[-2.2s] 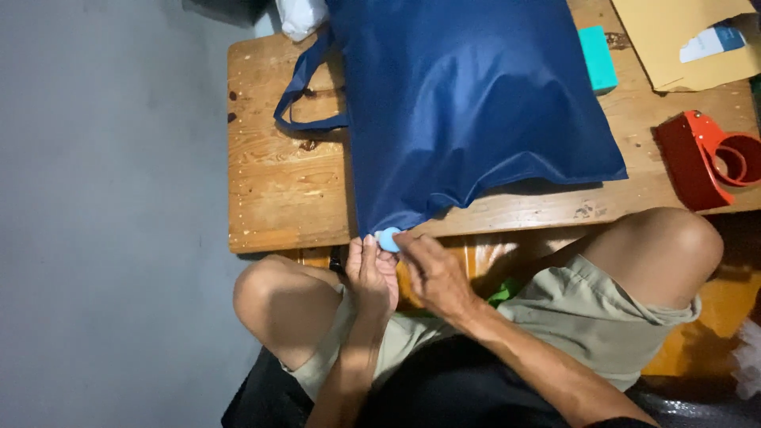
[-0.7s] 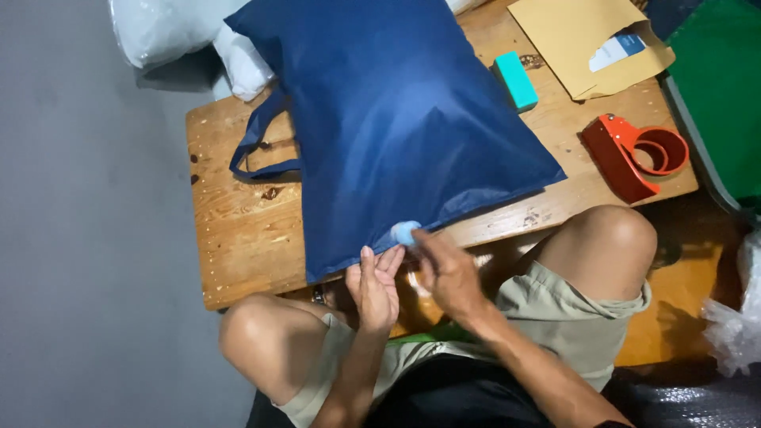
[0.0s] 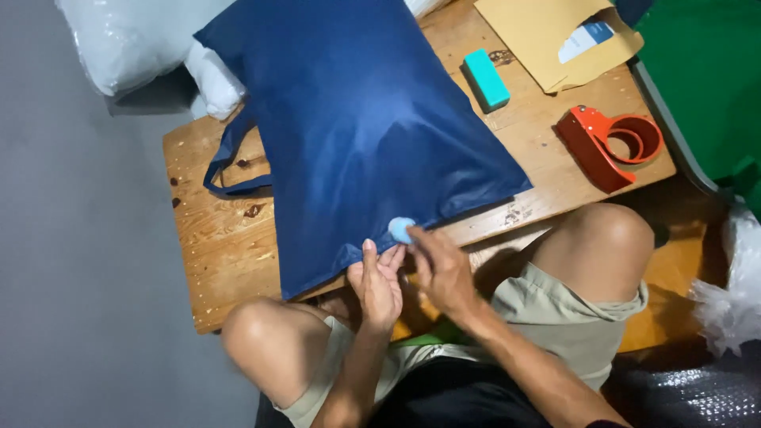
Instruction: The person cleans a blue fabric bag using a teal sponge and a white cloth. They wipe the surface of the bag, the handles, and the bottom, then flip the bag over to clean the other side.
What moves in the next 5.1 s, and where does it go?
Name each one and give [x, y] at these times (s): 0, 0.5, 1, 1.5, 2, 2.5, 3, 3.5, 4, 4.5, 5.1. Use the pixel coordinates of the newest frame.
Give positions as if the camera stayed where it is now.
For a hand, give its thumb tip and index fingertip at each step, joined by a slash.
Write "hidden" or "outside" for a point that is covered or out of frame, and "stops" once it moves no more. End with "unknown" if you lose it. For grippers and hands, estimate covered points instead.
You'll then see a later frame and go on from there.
navy blue fabric bag: [354, 125] [356, 125] [364, 121] [363, 122] [358, 123] [361, 122] [357, 128] [328, 124] [344, 87] [348, 87] [347, 96]
small light blue brush: [403, 231] [449, 212] [463, 206] [475, 205] [513, 196] [526, 192] [505, 189] [425, 114] [412, 137] [437, 89] [346, 203]
left hand: [371, 242]/[382, 238] [401, 220]/[410, 214] [421, 207]/[434, 204] [447, 196]/[468, 197] [474, 187]/[484, 192] [478, 182]/[487, 182] [267, 297]/[299, 270] [404, 276]/[387, 272] [256, 176]/[227, 192] [346, 228]/[352, 230] [308, 241]/[302, 253]
right hand: [416, 251]/[409, 233] [461, 229]/[455, 215] [467, 226]/[465, 212] [477, 222]/[475, 205] [522, 210]/[519, 193] [528, 206]/[533, 186] [483, 194]/[497, 198] [390, 147]/[430, 114] [424, 151]/[420, 102] [445, 100]/[430, 55] [334, 221]/[355, 190]

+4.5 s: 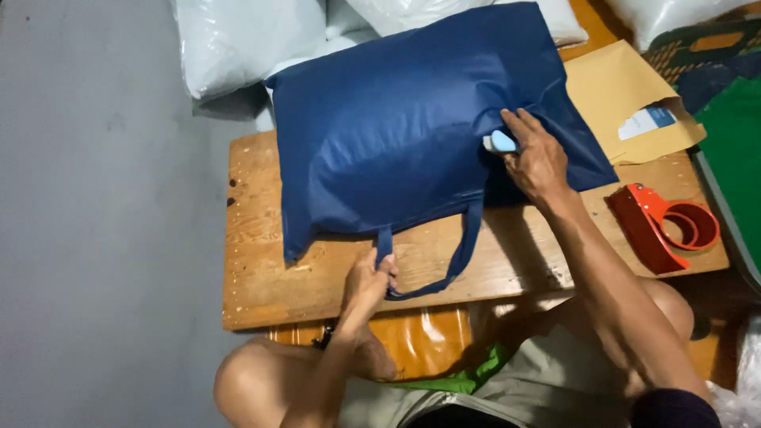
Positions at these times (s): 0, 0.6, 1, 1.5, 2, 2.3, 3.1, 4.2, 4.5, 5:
navy blue fabric bag: [422, 128] [421, 136] [426, 140] [411, 145] [417, 142] [419, 138] [424, 138] [424, 138] [429, 144] [424, 140]
small light blue brush: [502, 143] [398, 233] [335, 264] [284, 263] [309, 256] [297, 247] [425, 225] [453, 224] [498, 229] [408, 218]
left hand: [390, 256]/[394, 259] [354, 262]/[346, 272] [278, 248]/[261, 251] [275, 239]/[267, 242] [286, 240]/[296, 247] [287, 242]/[290, 244] [361, 255]/[346, 258] [369, 254]/[361, 243] [409, 222]/[409, 213] [390, 229]/[362, 220]
right hand: [508, 154]/[502, 112] [385, 248]/[409, 222] [336, 270]/[338, 251] [286, 270]/[288, 256] [317, 265]/[322, 263] [303, 252]/[303, 251] [426, 238]/[430, 226] [462, 234]/[466, 228] [503, 241]/[509, 234] [424, 223]/[419, 219]

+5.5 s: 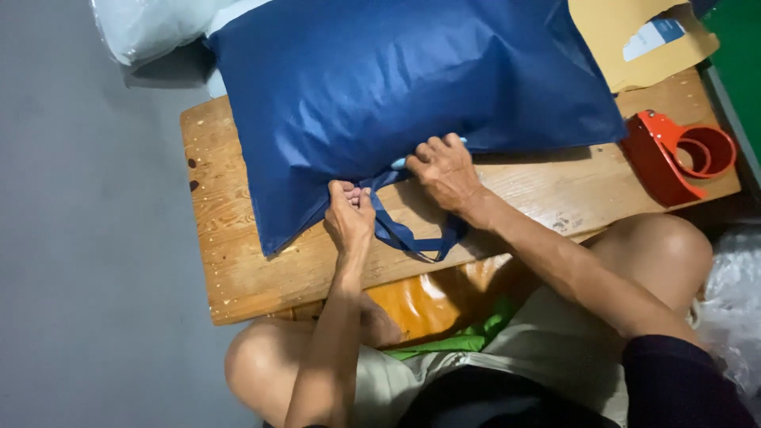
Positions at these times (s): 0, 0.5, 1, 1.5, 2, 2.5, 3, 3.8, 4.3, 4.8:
navy blue fabric bag: [402, 86] [404, 90] [412, 85] [420, 74] [417, 77] [412, 88] [402, 86] [407, 96] [400, 95] [416, 98]
small light blue brush: [404, 163] [522, 144] [495, 172] [558, 125] [663, 111] [482, 170] [463, 172] [470, 204] [468, 219] [467, 223]
left hand: [367, 191]/[352, 189] [401, 185]/[396, 184] [460, 185]/[456, 181] [456, 172]/[461, 169] [440, 168]/[445, 169] [475, 232]/[470, 203] [474, 236]/[467, 219] [467, 180]/[457, 174] [458, 151]/[451, 149] [444, 207]/[436, 224]
right hand: [410, 162]/[412, 166] [532, 160]/[537, 150] [502, 186]/[508, 176] [569, 142]/[570, 135] [656, 130]/[666, 128] [499, 191]/[486, 170] [486, 178]/[467, 173] [487, 210]/[479, 208] [480, 235]/[476, 234] [479, 231]/[475, 232]

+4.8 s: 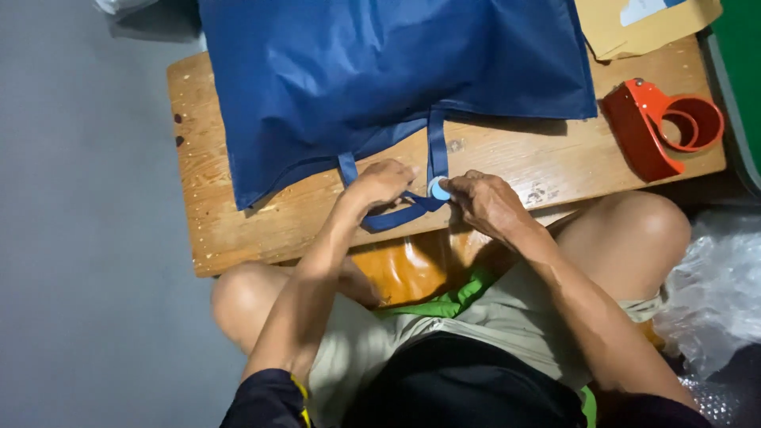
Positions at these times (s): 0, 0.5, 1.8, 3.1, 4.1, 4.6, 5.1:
navy blue fabric bag: [392, 53] [393, 56] [388, 56] [391, 63] [382, 68] [385, 64] [378, 60]
small light blue brush: [440, 188] [429, 168] [415, 156] [371, 228] [354, 216] stops
left hand: [418, 169]/[411, 188] [392, 216]/[386, 212] [384, 217]/[378, 210] [398, 229]/[397, 230] [391, 240]/[392, 241] [384, 239]/[384, 244] [371, 240]/[377, 251]
right hand: [451, 196]/[447, 197] [447, 186]/[429, 165] [428, 170]/[414, 151] [378, 231]/[382, 228] [361, 211]/[361, 209] [363, 211]/[366, 212] [363, 211]/[372, 210]

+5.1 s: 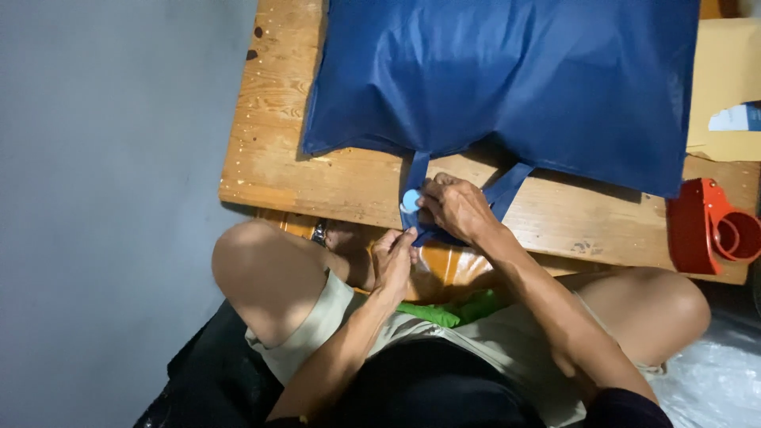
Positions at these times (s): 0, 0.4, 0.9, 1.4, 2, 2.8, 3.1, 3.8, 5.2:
navy blue fabric bag: [499, 65] [506, 59] [511, 58] [512, 59] [538, 54] [546, 29] [547, 17] [533, 24] [523, 25]
small light blue brush: [411, 201] [412, 198] [414, 186] [417, 181] [468, 211] [580, 16] outside [563, 137] outside
left hand: [413, 229]/[414, 241] [414, 231]/[413, 245] [413, 237]/[411, 250] [417, 238]/[416, 250] [422, 225]/[411, 208] outside outside outside outside
right hand: [421, 199]/[428, 201] [421, 196]/[426, 197] [428, 198]/[436, 193] [436, 187]/[440, 190] [489, 220]/[479, 203] [559, 37]/[591, 17] [630, 4]/outside [578, 137]/[566, 150] outside

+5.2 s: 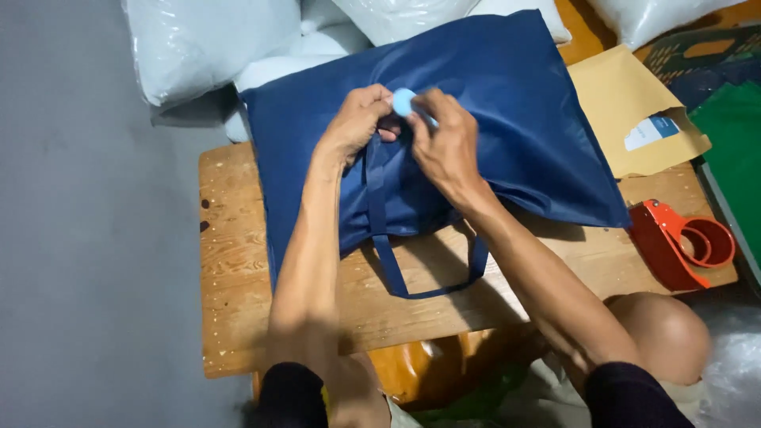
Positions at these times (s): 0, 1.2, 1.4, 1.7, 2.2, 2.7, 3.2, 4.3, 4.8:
navy blue fabric bag: [422, 140] [427, 136] [426, 133] [425, 134] [417, 136] [419, 138] [439, 151] [398, 203] [422, 229]
small light blue brush: [405, 102] [404, 113] [416, 94] [402, 131] [373, 221] [444, 252] [559, 236] [405, 339] [424, 378]
left hand: [392, 102]/[400, 106] [375, 50]/[426, 64] [372, 47]/[424, 59] [390, 63]/[422, 61] [401, 84]/[418, 72] [425, 101]/[421, 72] [448, 246]/[460, 229] [318, 266]/[269, 259] [380, 375]/[389, 383]
right hand: [409, 115]/[413, 103] [430, 135]/[416, 128] [428, 105]/[424, 96] [420, 137]/[417, 143] [398, 236]/[379, 222] [452, 263]/[449, 241] [554, 220]/[542, 239] [397, 356]/[406, 338] [437, 390]/[428, 351]

